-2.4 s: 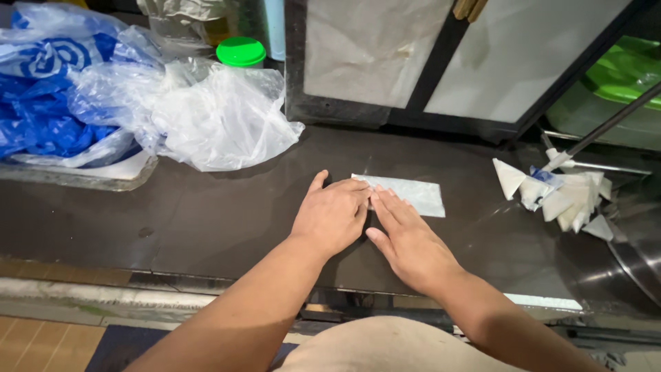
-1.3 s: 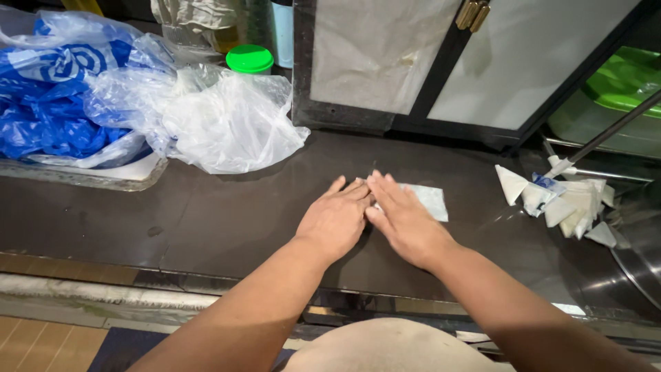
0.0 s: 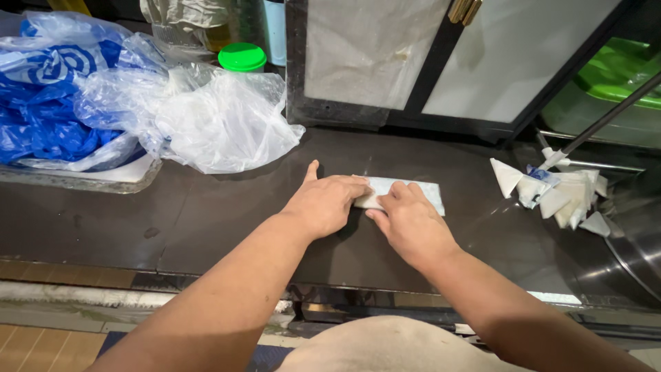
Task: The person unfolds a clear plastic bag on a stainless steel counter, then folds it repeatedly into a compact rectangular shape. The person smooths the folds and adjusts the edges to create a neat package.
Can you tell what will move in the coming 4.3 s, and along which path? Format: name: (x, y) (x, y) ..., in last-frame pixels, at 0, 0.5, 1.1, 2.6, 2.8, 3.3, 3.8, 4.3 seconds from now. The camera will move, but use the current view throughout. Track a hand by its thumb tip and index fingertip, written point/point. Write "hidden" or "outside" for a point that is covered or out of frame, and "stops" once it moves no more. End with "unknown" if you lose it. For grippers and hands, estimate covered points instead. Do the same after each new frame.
left hand: (344, 201)/(367, 194) (342, 200)/(369, 183) (351, 187)/(354, 167) (365, 207)/(379, 188) (371, 210)/(382, 191) (378, 208)/(388, 184) stops
right hand: (370, 215)/(380, 207) (377, 213)/(380, 207) (388, 201)/(397, 196) (393, 201)/(390, 193) (385, 216)/(388, 199) (387, 232)/(389, 212) (395, 226)/(404, 192) (419, 214)/(418, 194)

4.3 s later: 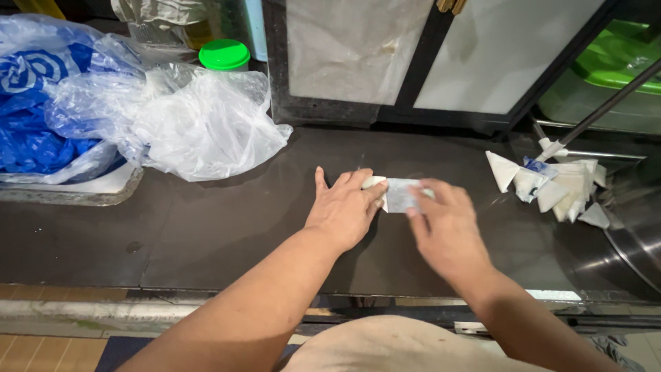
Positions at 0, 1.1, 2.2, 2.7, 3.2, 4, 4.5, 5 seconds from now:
folded translucent white plastic bag: (397, 194) (388, 187) (407, 189) (407, 195) (398, 193) (408, 194) stops
left hand: (374, 205)/(382, 186) (358, 179)/(350, 173) (382, 205)/(397, 196) (382, 216)/(402, 198) (386, 212)/(397, 189) (396, 214)/(396, 194) (401, 216)/(395, 199) (401, 206)/(394, 197)
right hand: (414, 212)/(413, 192) (388, 213)/(381, 200) (411, 173)/(412, 184) (413, 184)/(420, 179) (401, 198)/(397, 179) (427, 225)/(427, 206) (426, 207)/(429, 203) (421, 205)/(420, 182)

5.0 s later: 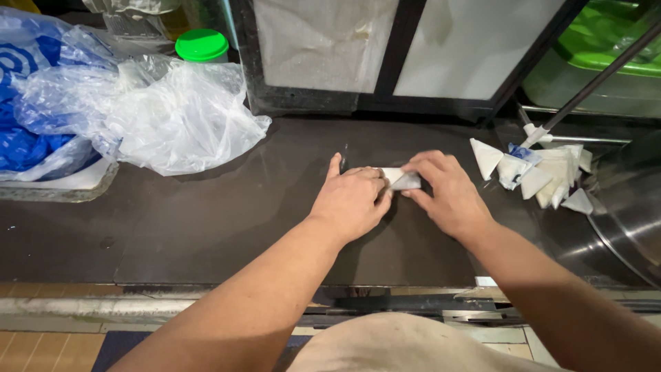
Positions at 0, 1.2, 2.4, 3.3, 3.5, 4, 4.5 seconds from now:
folded translucent white plastic bag: (399, 180) (384, 181) (397, 180) (398, 178) (396, 168) (401, 168) (388, 190)
left hand: (387, 196)/(381, 187) (382, 196)/(370, 166) (394, 175)/(400, 178) (396, 175)/(402, 172) (392, 173)/(390, 163) (393, 179)/(384, 155) (384, 165)/(387, 161)
right hand: (408, 194)/(406, 171) (391, 180)/(396, 169) (412, 167)/(404, 161) (419, 161)/(423, 153) (418, 162)/(440, 161) (414, 166)/(404, 169) (401, 180)/(398, 181)

